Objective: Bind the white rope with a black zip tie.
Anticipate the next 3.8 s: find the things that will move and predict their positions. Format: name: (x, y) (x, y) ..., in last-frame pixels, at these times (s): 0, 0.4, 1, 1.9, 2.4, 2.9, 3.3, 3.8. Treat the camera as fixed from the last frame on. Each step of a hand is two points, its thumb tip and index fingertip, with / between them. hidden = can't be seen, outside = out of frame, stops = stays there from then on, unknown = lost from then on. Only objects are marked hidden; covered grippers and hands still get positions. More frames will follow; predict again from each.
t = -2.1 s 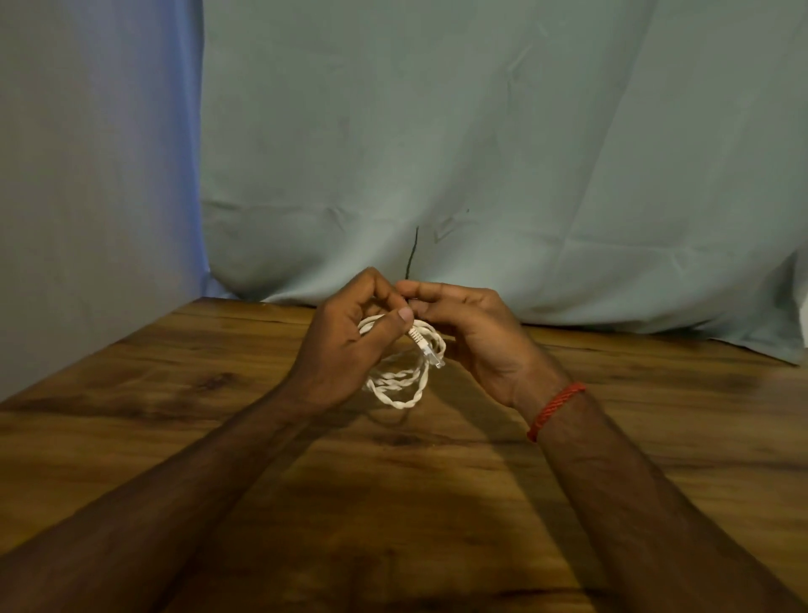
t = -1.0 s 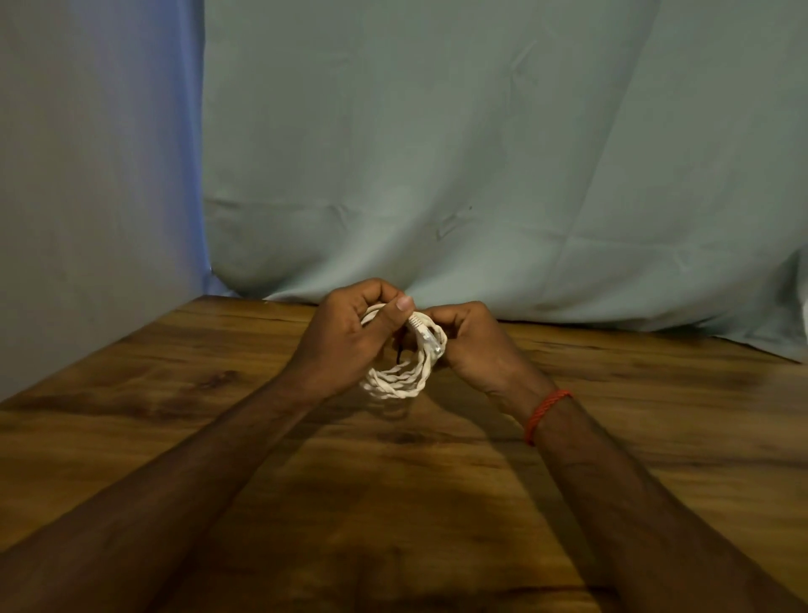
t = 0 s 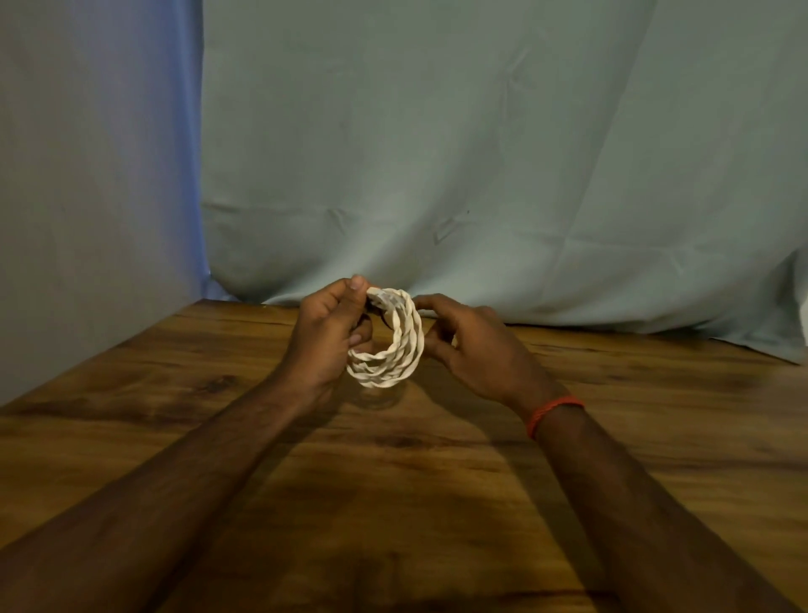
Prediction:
coiled white rope: (388, 339) (388, 337) (404, 350) (404, 358) (410, 364) (403, 358) (391, 351) (380, 347)
black zip tie: (377, 311) (374, 309) (389, 317) (404, 337) (407, 361) (386, 362) (376, 354) (371, 347)
left hand: (367, 275)/(382, 301) (362, 275)/(381, 299) (385, 287)/(396, 307) (398, 292)/(405, 311) (408, 307)/(413, 320) (399, 295)/(406, 311) (382, 292)/(391, 311) (377, 287)/(382, 306)
right hand: (415, 339)/(405, 310) (416, 331)/(420, 337) (429, 317)/(436, 313) (408, 331)/(403, 335) (414, 361)/(405, 355) (411, 350)/(393, 351) (427, 303)/(430, 303) (417, 314)/(405, 311)

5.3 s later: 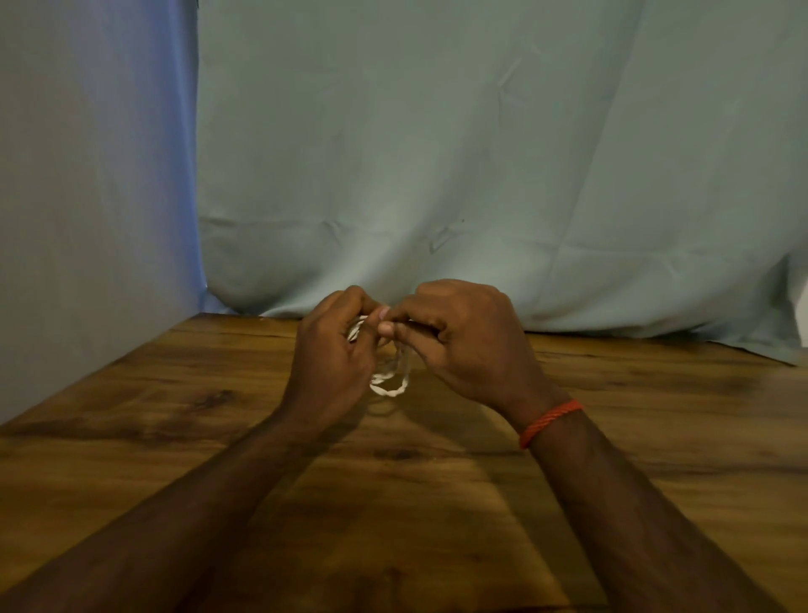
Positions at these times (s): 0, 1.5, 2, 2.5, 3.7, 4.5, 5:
coiled white rope: (385, 364) (415, 362) (408, 360) (395, 357) (382, 371) (376, 370) (376, 369)
black zip tie: hidden (413, 329) (399, 325) (385, 321) (387, 340) (385, 326) (385, 321)
left hand: (379, 307)/(374, 329) (416, 339)/(424, 312) (409, 332)/(411, 317) (396, 326)/(397, 314) (386, 319)/(395, 326) (375, 323)/(386, 312) (376, 317)/(382, 307)
right hand: (382, 322)/(391, 327) (419, 296)/(439, 285) (418, 298)/(415, 317) (412, 295)/(421, 296) (385, 350)/(392, 346) (392, 336)/(394, 333) (397, 323)/(397, 324)

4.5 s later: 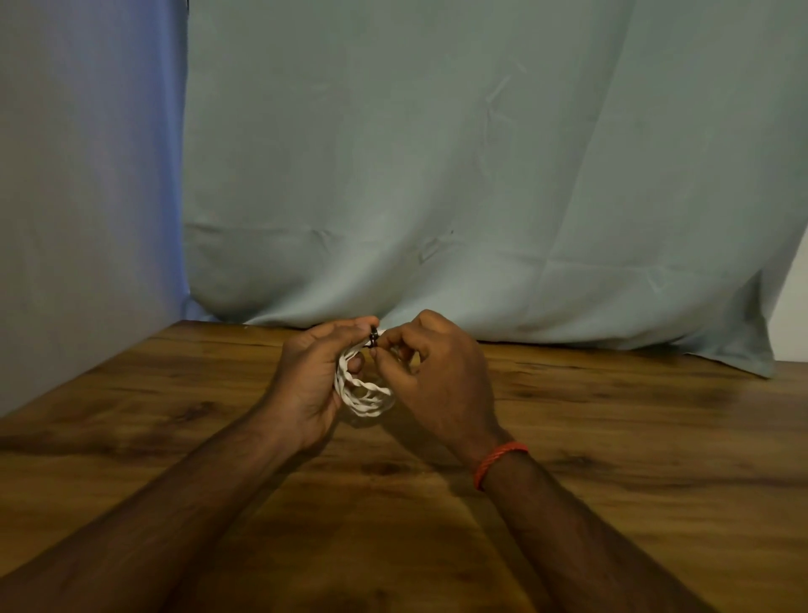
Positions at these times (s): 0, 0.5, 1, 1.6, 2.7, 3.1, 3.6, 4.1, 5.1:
black zip tie: (374, 337) (373, 332) (379, 328) (383, 330) (378, 326) (380, 322) (384, 327) (385, 329) (392, 327)
left hand: (363, 333)/(375, 323) (364, 328)/(370, 318) (371, 327)/(377, 320) (372, 330)/(379, 317) (366, 316)/(374, 314) (369, 313)/(376, 308) (372, 320)/(380, 312) (370, 321)/(380, 314) (376, 318)/(385, 314)
right hand: (380, 348)/(382, 345) (386, 335)/(385, 336) (382, 323)/(388, 322) (390, 328)/(390, 325) (390, 335)/(396, 340) (396, 336)/(391, 333) (392, 334)/(392, 331) (394, 338)/(404, 349) (402, 339)/(420, 347)

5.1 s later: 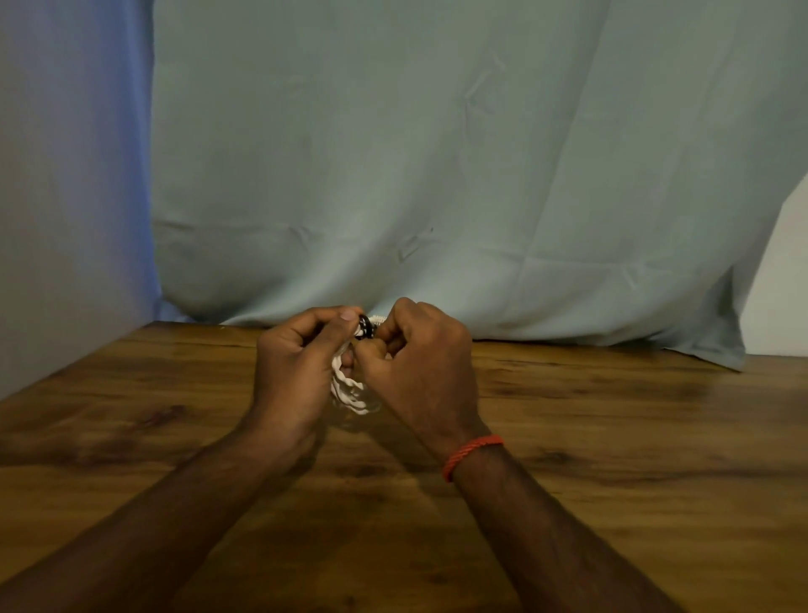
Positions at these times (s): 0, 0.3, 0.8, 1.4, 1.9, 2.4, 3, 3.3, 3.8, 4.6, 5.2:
coiled white rope: (350, 377) (349, 374) (352, 380) (352, 377) (351, 362) (349, 361) (353, 354) (355, 350) (354, 356) (353, 351) (356, 360)
black zip tie: (366, 326) (360, 322) (359, 326) (354, 330) (354, 320) (349, 324) (354, 315) stops
left hand: (350, 317)/(359, 312) (346, 314)/(355, 308) (347, 317)/(356, 304) (341, 322)/(351, 313) (354, 333)/(347, 312) (352, 339)/(349, 314) (349, 323)/(347, 298) (353, 322)/(354, 298) (351, 324)/(358, 302) (353, 322)/(347, 302) (350, 320)/(348, 311)
right hand: (377, 338)/(394, 346) (374, 336)/(383, 342) (369, 332)/(369, 333) (366, 326)/(362, 321) (361, 331)/(363, 326) (366, 329)/(365, 320) (374, 328)/(366, 319) (375, 328)/(367, 321) (368, 321)/(392, 307) (369, 316)/(377, 301) (365, 314)/(377, 308)

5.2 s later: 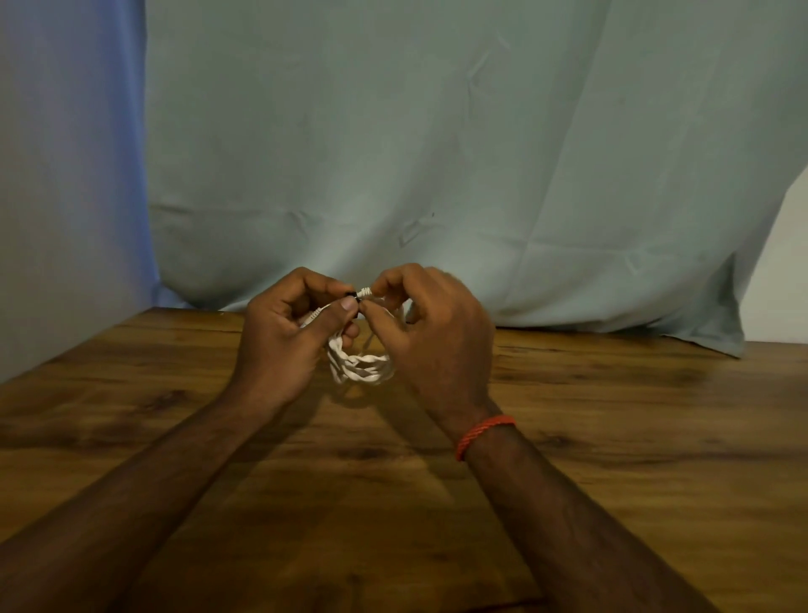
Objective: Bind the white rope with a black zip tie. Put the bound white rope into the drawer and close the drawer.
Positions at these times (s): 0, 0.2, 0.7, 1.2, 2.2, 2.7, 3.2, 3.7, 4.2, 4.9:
coiled white rope: (357, 344) (362, 346) (357, 380) (334, 440) (386, 336) (773, 545) hidden hidden hidden hidden
black zip tie: (355, 298) (357, 302) (349, 321) (311, 380) (391, 277) (681, 359) hidden hidden hidden hidden
left hand: (351, 303)/(349, 294) (350, 304)/(348, 296) (331, 315)/(338, 315) (211, 273)/(230, 267) (389, 326)/(384, 306) (593, 444)/(589, 396) outside unknown
right hand: (367, 297)/(379, 291) (367, 302)/(383, 254) (351, 327)/(344, 292) (322, 392)/(311, 384) (388, 302)/(393, 297) (598, 379)/(616, 381) outside unknown

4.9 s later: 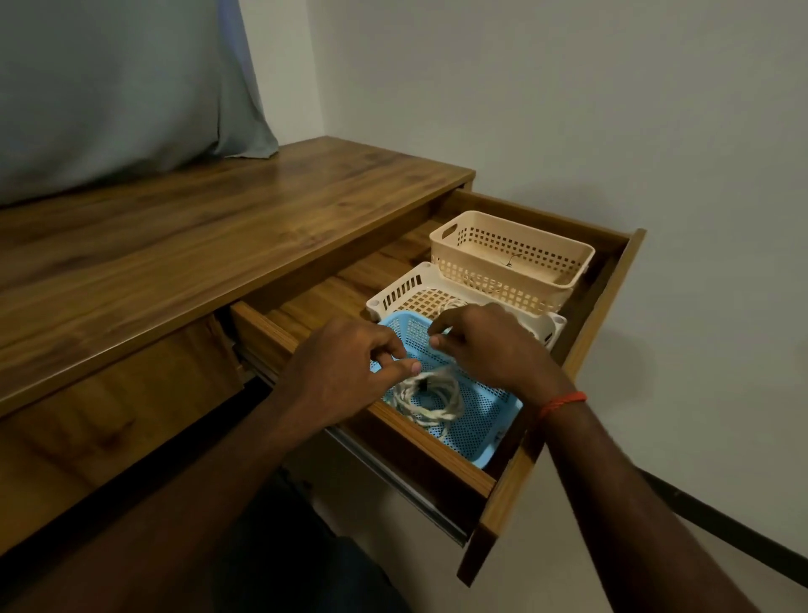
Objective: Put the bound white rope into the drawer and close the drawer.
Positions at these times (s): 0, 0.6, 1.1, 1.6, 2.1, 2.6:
wooden drawer: (454, 348) (454, 343) (431, 325) (398, 296) (368, 281) (358, 283)
left hand: (424, 363)/(401, 348) (504, 409)/(463, 356) (460, 390)/(431, 331) (373, 339)/(353, 276) (315, 297)/(290, 240) (274, 279)/(262, 253)
right hand: (427, 337)/(427, 332) (550, 331)/(559, 315) (484, 303)/(499, 292) (410, 264)/(425, 273) (377, 256)/(375, 246) (348, 267)/(343, 241)

